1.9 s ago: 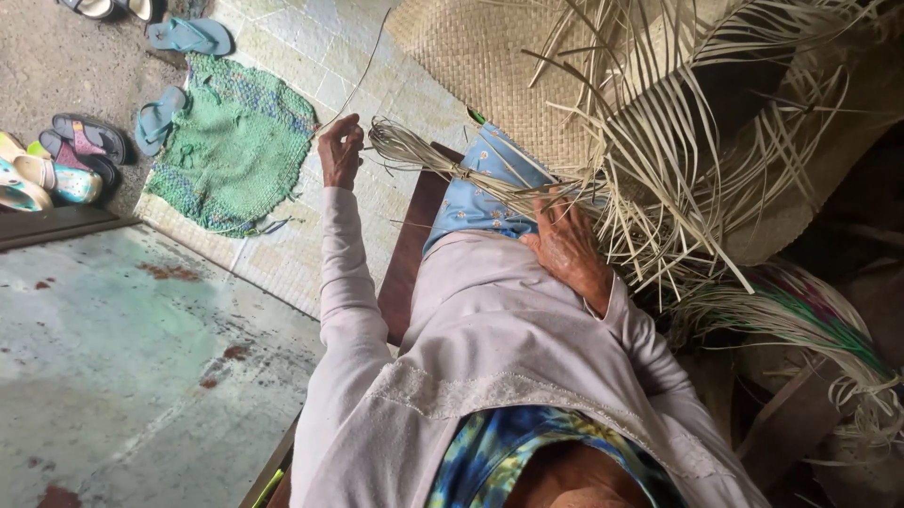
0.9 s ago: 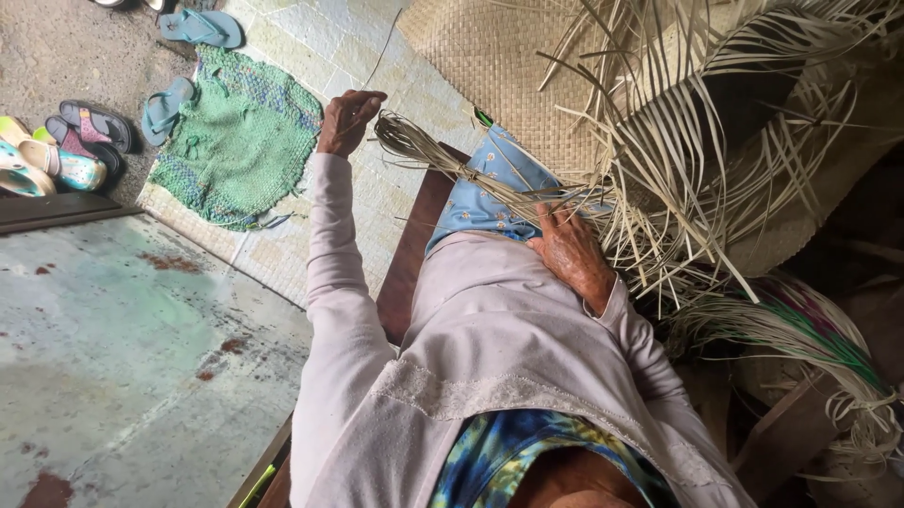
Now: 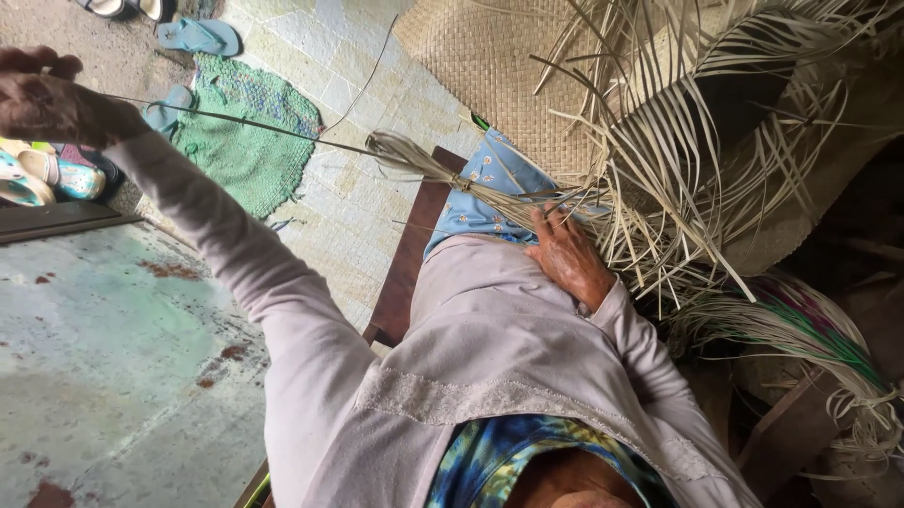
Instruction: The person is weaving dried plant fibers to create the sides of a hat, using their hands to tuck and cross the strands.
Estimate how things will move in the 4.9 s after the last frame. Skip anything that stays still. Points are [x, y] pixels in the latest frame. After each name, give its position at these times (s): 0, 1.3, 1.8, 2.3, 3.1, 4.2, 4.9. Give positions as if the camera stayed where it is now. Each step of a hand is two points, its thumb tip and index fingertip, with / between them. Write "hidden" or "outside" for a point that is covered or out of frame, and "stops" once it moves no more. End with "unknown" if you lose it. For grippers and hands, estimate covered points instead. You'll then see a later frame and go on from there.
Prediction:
partly woven straw hat: [718, 106] [718, 106] [718, 106] [718, 106] [697, 123] stops
long dried fiber strand: [240, 121] [740, 227] outside [669, 130] [608, 137] [617, 130] [618, 130]
left hand: [5, 103]/outside [473, 138]/[482, 140] [540, 172]/[544, 184] [600, 108]/[596, 118] [585, 148]/[583, 146] [599, 134]/[594, 134] [603, 133]/[602, 142]

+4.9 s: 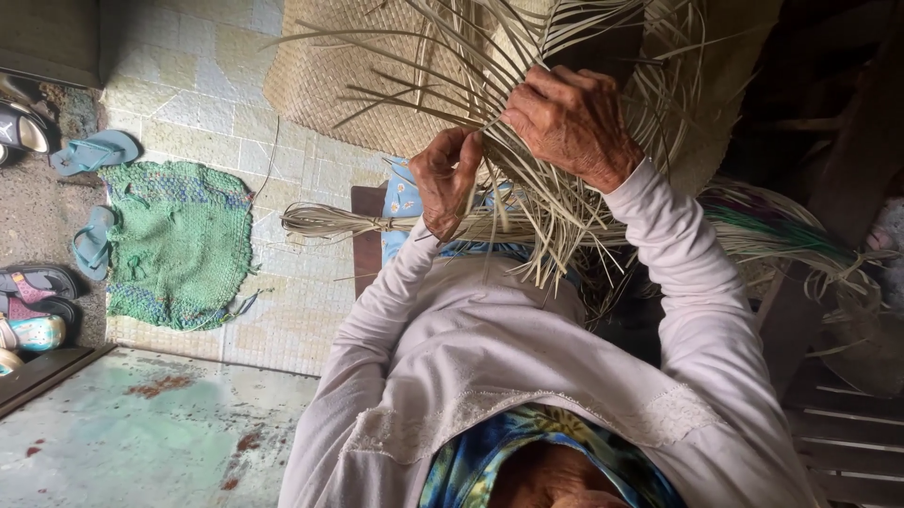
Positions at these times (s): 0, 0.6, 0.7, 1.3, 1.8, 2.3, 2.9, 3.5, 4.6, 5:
left hand: [476, 136]/[481, 142] [473, 137]/[475, 150] [474, 137]/[474, 152] [473, 138]/[469, 152] [468, 145]/[472, 143] [472, 131]/[478, 135] [472, 129]/[478, 140] [482, 129]/[483, 136] [487, 112]/[492, 133] [494, 112]/[490, 115]
right hand: [502, 96]/[528, 108] outside/[685, 8] [568, 60]/[579, 73] [545, 87]/[559, 81] [464, 138]/[464, 115] [476, 131]/[482, 128] [473, 117]/[478, 117] [462, 102]/[484, 95] [493, 110]/[493, 111] [478, 87]/[490, 81]

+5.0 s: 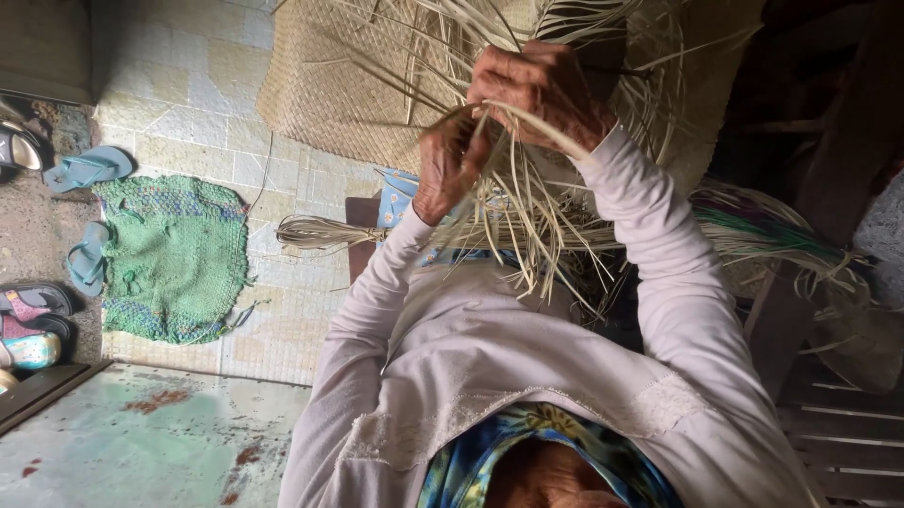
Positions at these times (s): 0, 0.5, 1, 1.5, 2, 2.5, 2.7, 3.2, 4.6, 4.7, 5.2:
left hand: [483, 124]/[479, 128] [482, 118]/[486, 125] [449, 113]/[449, 121] [485, 114]/[486, 119] [493, 103]/[496, 114] [488, 97]/[494, 102] [497, 94]/[500, 103] [497, 97]/[501, 108] [500, 87]/[500, 84] [494, 81]/[504, 92] [498, 82]/[497, 99]
right hand: [466, 102]/[477, 96] [487, 116]/[493, 123] [486, 102]/[490, 99] [480, 95]/[486, 87] [498, 95]/[500, 103] [487, 101]/[500, 94] [501, 106]/[506, 96] [501, 93]/[509, 96] [502, 69]/[507, 74] [511, 73]/[513, 80] [513, 57]/[502, 61]

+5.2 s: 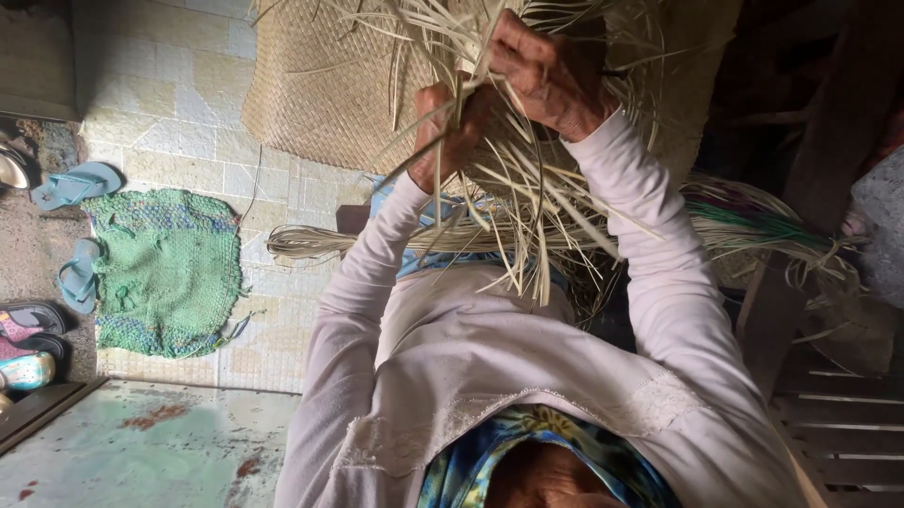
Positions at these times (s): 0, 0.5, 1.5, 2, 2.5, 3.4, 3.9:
left hand: [479, 85]/[479, 102] [480, 79]/[489, 85] [484, 65]/[485, 83] [482, 71]/[493, 81] [494, 72]/[494, 86] [492, 67]/[493, 83] [491, 66]/[493, 83]
right hand: [492, 60]/[481, 65] [486, 76]/[494, 74] [505, 72]/[519, 55] [509, 89]/[527, 97] [552, 121]/[556, 134] [704, 254]/[704, 260] [653, 237]/[646, 233]

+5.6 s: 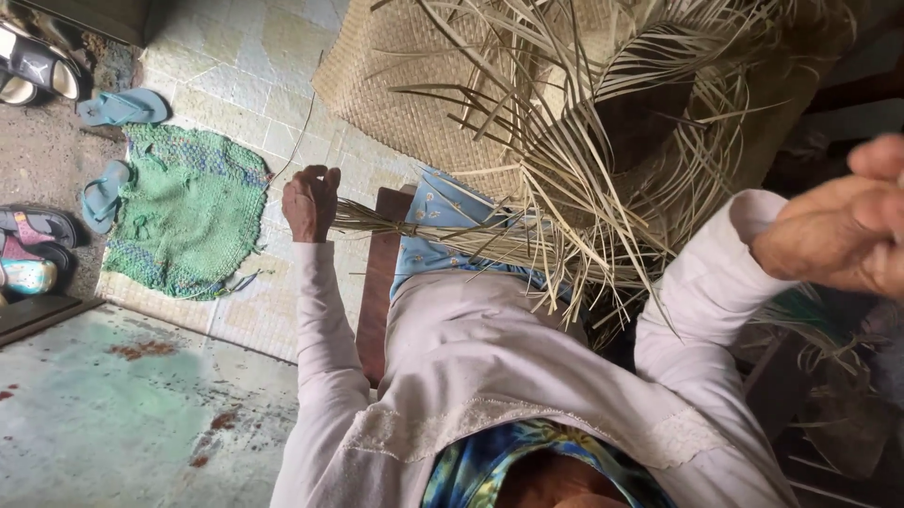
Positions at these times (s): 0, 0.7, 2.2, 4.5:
left hand: [329, 165]/[332, 178] [307, 181]/[307, 183] unknown

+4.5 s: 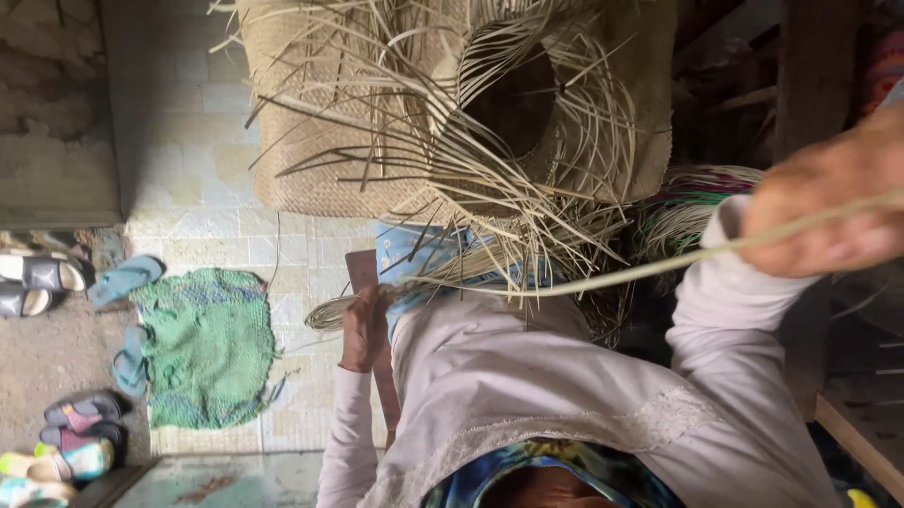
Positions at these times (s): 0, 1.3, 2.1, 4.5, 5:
long dried fiber strand: [621, 277] [410, 322] [449, 296] [598, 58] hidden
left hand: [383, 292]/[393, 290] [368, 289]/[380, 283] [409, 296]/[420, 293] [386, 238]/[376, 259] [252, 212]/[267, 192]

